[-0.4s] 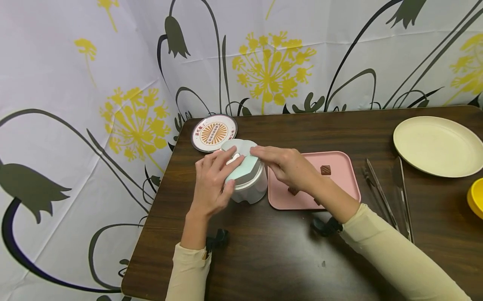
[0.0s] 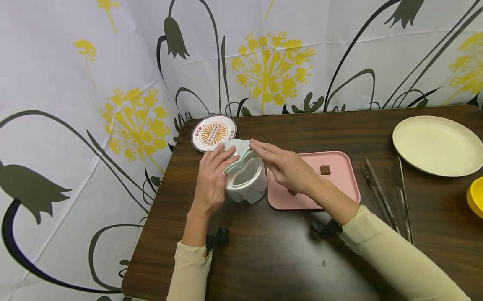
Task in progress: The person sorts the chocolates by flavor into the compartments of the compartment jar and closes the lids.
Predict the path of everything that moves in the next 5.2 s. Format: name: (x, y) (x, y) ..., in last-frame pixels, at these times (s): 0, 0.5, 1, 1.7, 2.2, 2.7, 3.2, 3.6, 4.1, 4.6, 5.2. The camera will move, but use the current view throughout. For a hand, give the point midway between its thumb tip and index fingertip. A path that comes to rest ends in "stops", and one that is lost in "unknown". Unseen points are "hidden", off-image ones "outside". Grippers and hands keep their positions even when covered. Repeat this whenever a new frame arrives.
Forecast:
metal tongs: (394, 203) (394, 203) (394, 203) (394, 203) (394, 203) (394, 200) (395, 200) (398, 197) (383, 185) (350, 181) (347, 180)
right hand: (248, 154) (247, 154) (250, 163) (295, 173) (379, 180) (380, 195) (381, 198) (389, 197) (375, 185) (347, 184) (341, 183)

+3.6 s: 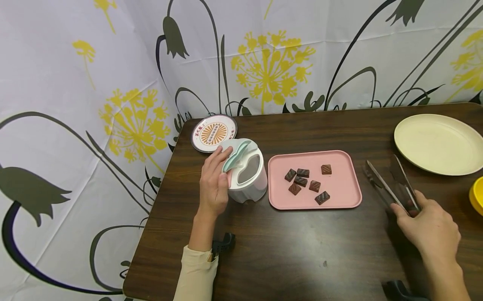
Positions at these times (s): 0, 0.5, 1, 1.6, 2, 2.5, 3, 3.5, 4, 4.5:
metal tongs: (401, 197) (386, 185) (352, 181) (348, 180) (348, 180) (347, 173) (318, 173) (279, 177) stops
light brown chocolate square: (326, 169) (326, 169) (326, 169) (326, 169) (326, 168) (321, 160) (290, 156) (254, 166) (248, 166) hidden
right hand: (391, 197) (377, 185) (348, 184) (342, 183) (343, 183) (341, 178) (318, 178) (282, 182) (275, 182) (276, 180)

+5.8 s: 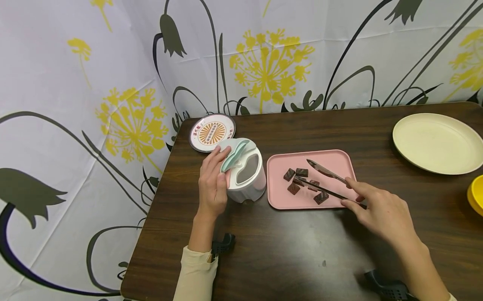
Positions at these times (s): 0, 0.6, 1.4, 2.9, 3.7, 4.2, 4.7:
metal tongs: (336, 186) (336, 189) (344, 188) (279, 174) (275, 176) (282, 175) (312, 181)
light brown chocolate square: (313, 186) (313, 186) (320, 176) (253, 165) (250, 171) hidden hidden
right hand: (333, 190) (332, 193) (338, 190) (280, 178) (275, 180) (283, 178) (308, 184)

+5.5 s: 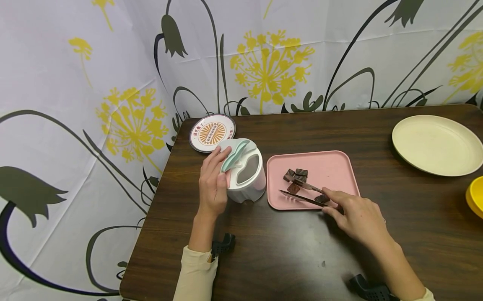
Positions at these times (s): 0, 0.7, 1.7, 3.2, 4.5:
metal tongs: (318, 196) (317, 195) (321, 186) (279, 175) (306, 176)
light brown chocolate square: (293, 189) (293, 188) (289, 171) (249, 166) hidden
right hand: (311, 197) (312, 197) (317, 189) (280, 178) (301, 179)

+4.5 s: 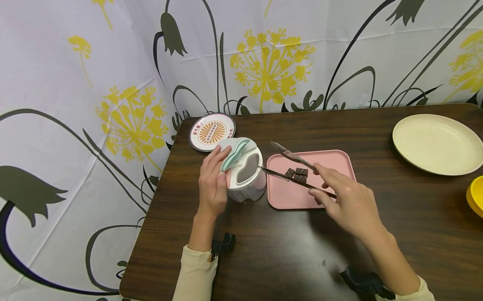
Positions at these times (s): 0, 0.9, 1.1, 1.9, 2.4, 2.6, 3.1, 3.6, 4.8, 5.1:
metal tongs: (306, 176) (380, 186) (393, 191) (398, 196) stops
right hand: (302, 178) (373, 189) (386, 193) (390, 195) (387, 196) (387, 196) (388, 195) (368, 178) (241, 161) (238, 159)

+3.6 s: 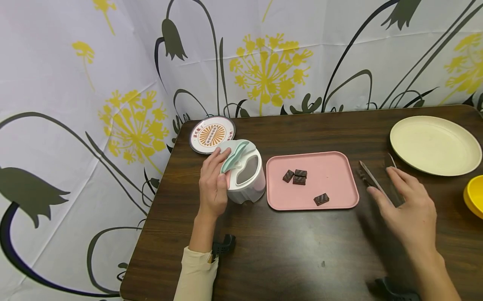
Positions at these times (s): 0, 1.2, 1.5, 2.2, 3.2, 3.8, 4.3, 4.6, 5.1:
left hand: (218, 164) (219, 164) (219, 165) (229, 173) (229, 175) (229, 175) (229, 169) stops
right hand: (366, 179) (241, 162) (237, 160) (240, 167) (241, 172) (242, 174) (242, 169) stops

